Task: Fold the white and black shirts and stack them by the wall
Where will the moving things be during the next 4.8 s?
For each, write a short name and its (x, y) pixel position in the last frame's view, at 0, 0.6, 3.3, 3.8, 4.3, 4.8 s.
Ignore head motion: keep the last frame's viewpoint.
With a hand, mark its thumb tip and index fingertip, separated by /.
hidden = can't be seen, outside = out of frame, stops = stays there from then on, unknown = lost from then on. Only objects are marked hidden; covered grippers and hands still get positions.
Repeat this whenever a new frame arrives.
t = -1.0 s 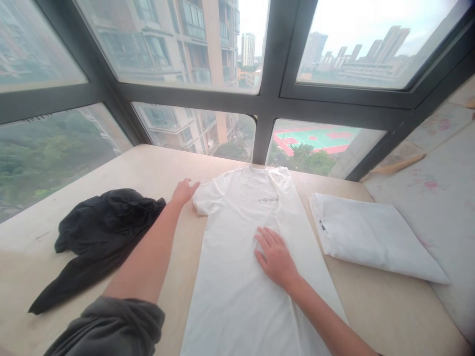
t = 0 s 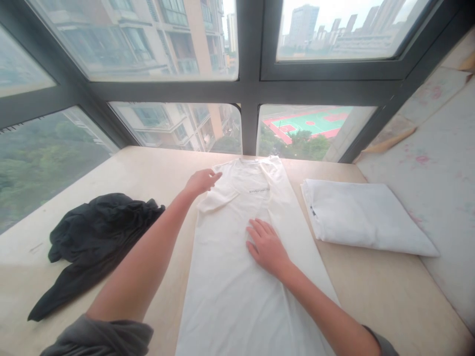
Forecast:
white T-shirt: (245, 247) (248, 248) (272, 250) (270, 252) stops
left hand: (220, 178)/(216, 182) (200, 204)/(201, 207) unknown
right hand: (250, 242)/(246, 230) (251, 240)/(247, 230) (252, 177)/(250, 169) (254, 178)/(248, 174) (248, 208)/(248, 195) (287, 280)/(281, 254)

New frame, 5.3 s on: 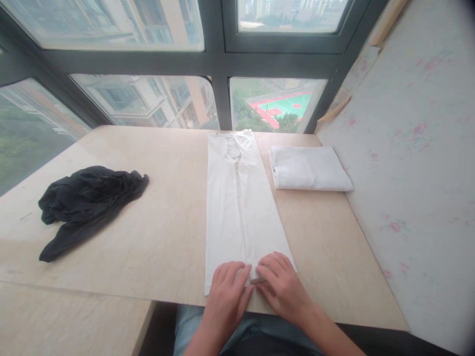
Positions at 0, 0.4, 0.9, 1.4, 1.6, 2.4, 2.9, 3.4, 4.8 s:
white T-shirt: (240, 203) (241, 204) (241, 203) (241, 205) (242, 205) (243, 205) (242, 206) (243, 215) (242, 255)
left hand: (247, 284)/(252, 269) (251, 276)/(254, 278) (256, 274)/(259, 277) (249, 281)/(254, 274) (246, 287)/(249, 280) (248, 288)/(254, 289) (246, 282)/(246, 260) (253, 317)/(246, 273) unknown
right hand: (262, 281)/(255, 276) (266, 276)/(256, 274) (283, 268)/(272, 267) (285, 274)/(274, 268) (272, 276)/(262, 270) (265, 282)/(255, 280) (263, 276)/(255, 257) (260, 300)/(255, 271) (315, 310)/(300, 312)

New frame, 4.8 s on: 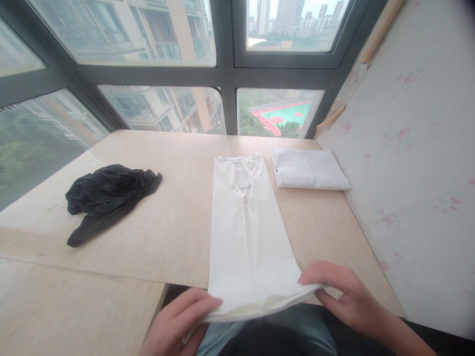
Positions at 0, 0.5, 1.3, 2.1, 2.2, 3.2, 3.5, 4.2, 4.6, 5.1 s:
white T-shirt: (249, 237) (244, 206) (245, 203) (244, 219) (244, 219) (242, 215) (243, 216) (242, 218) (244, 233) (243, 233)
right hand: (314, 283)/(300, 284) (273, 195)/(271, 187) (255, 210)/(250, 197) (257, 226)/(253, 208) (258, 226)/(255, 208) (289, 254)/(287, 247) (289, 253)/(288, 244) (271, 274)/(263, 253) (286, 299)/(273, 278) (296, 288)/(279, 279)

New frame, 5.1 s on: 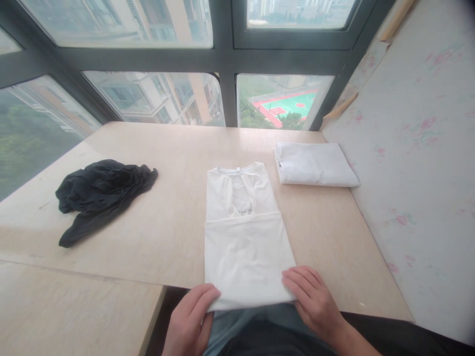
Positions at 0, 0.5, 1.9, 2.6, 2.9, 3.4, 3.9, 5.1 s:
white T-shirt: (243, 233) (245, 253) (239, 216) (239, 216) (239, 217) (237, 221) (234, 220) (281, 192)
right hand: (300, 292)/(282, 283) (320, 279)/(309, 280) (254, 206)/(252, 193) (283, 233)/(282, 223) (285, 229)/(285, 224) (285, 222)/(287, 218) (264, 211)/(269, 213) (319, 167)/(314, 169)

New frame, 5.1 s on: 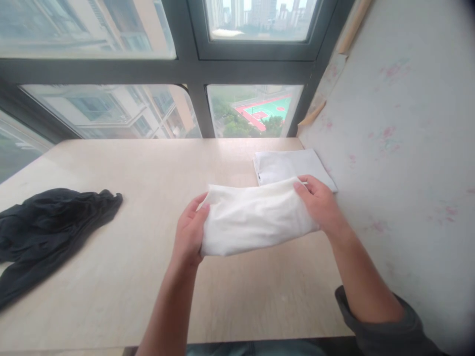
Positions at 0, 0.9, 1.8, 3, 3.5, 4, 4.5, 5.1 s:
white T-shirt: (258, 217) (292, 168) (292, 172) stops
black sleeveless shirt: (46, 229) (46, 229) (46, 229) (46, 229) (46, 229) (81, 240) (195, 240) (196, 239)
left hand: (213, 202)/(212, 194) (270, 180)/(262, 171) (280, 188)/(279, 178) (233, 248)/(233, 231) (177, 225)/(171, 216) (149, 244)/(143, 238) (225, 258)/(231, 254) (233, 263)/(229, 250)
right hand: (295, 183)/(292, 184) (324, 184)/(319, 170) (320, 191)/(312, 176) (241, 243)/(232, 231) (240, 245)/(229, 234) (240, 243)/(230, 231) (249, 250)/(238, 236) (246, 246)/(242, 251)

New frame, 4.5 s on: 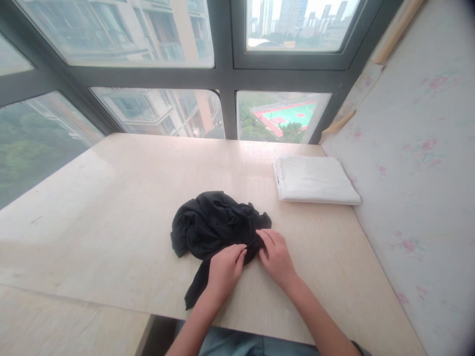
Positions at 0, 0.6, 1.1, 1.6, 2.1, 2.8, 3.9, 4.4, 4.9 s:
black sleeveless shirt: (217, 229) (218, 228) (219, 227) (219, 229) (221, 233) (222, 243) hidden (213, 235) (231, 234)
left hand: (242, 250)/(247, 248) (249, 256)/(246, 244) (222, 252)/(226, 242) (226, 243)/(223, 256) (201, 261)/(208, 247) (189, 270)/(195, 262) unknown
right hand: (264, 247)/(255, 232) (263, 242)/(258, 247) (261, 237)/(257, 243) (266, 232)/(261, 234) (278, 236)/(267, 229) (287, 238)/(279, 230) unknown

